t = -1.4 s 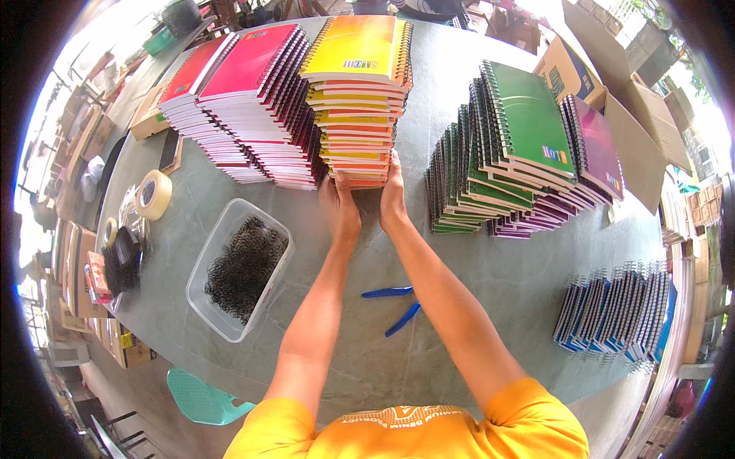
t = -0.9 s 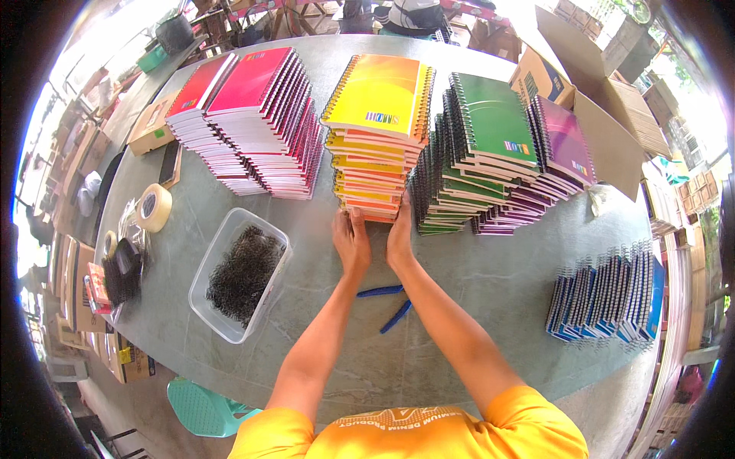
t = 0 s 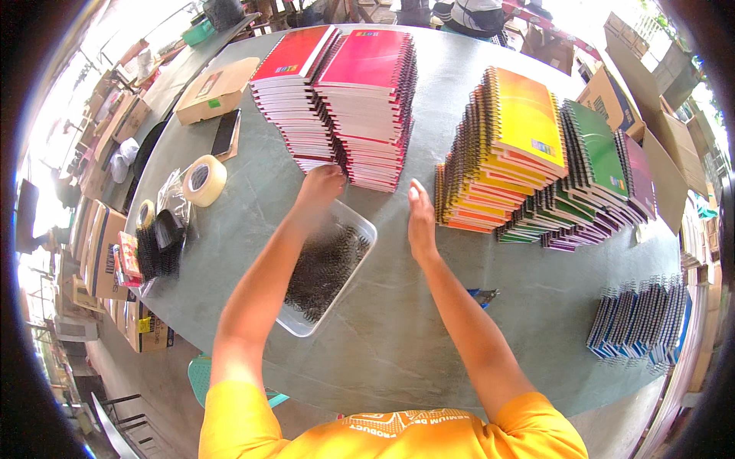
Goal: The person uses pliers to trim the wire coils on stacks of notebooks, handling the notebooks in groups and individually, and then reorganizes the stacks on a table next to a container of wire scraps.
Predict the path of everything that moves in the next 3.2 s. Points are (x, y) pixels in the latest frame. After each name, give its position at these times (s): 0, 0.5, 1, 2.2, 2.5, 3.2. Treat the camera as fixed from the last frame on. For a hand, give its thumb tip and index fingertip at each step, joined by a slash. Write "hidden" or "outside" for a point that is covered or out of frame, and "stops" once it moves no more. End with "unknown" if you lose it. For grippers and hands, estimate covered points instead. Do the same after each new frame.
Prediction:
stack of pink notebooks: (370, 106) (365, 108) (415, 117) (414, 138) stops
stack of red notebooks: (294, 98) (294, 98) (294, 98) (317, 103) (336, 123) (297, 127)
clear plastic container of wire scraps: (322, 270) (322, 270) (322, 270) (322, 270) (322, 270) (316, 308)
left hand: (342, 177)/(347, 178) (359, 200)/(356, 195) (389, 225)/(381, 204) (310, 130)/(326, 131) (324, 152)/(348, 151) (300, 297)/(293, 272)
right hand: (411, 191)/(411, 182) (403, 170)/(397, 155) (408, 189)/(425, 184) (353, 180)/(363, 171) (367, 210)/(379, 196) (510, 370)/(491, 368)

